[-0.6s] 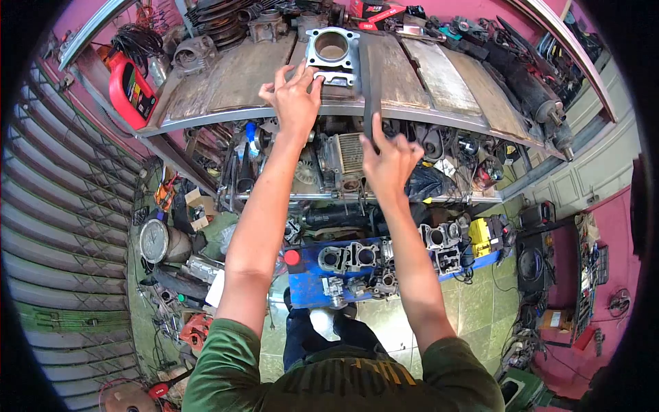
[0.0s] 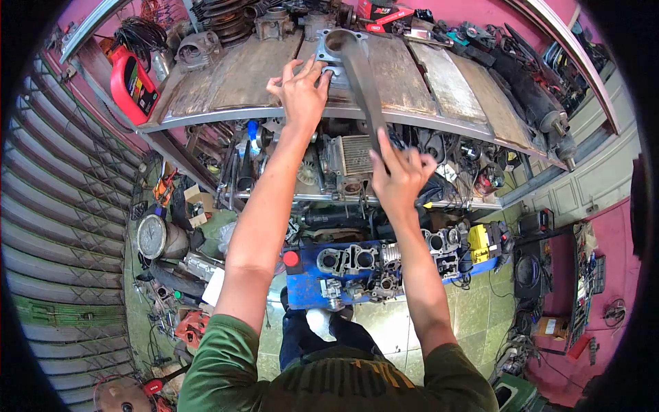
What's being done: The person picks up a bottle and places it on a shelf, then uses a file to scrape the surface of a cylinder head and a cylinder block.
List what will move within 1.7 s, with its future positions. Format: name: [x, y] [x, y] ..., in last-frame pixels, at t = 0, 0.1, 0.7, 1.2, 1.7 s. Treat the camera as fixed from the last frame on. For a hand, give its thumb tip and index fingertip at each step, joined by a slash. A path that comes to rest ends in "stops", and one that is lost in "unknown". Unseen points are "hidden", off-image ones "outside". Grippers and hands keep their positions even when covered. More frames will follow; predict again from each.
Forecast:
long flat metal file: [364, 98] [356, 70] [363, 89] [359, 79] [355, 88]
left hand: [327, 73]/[323, 67] [326, 74]/[323, 67] [326, 77]/[322, 69] [324, 89]/[318, 82] [322, 76]/[307, 55]
right hand: [375, 155]/[379, 131] [367, 124]/[373, 97] [369, 142]/[374, 118] [362, 135]/[366, 109] [359, 147]/[364, 120]

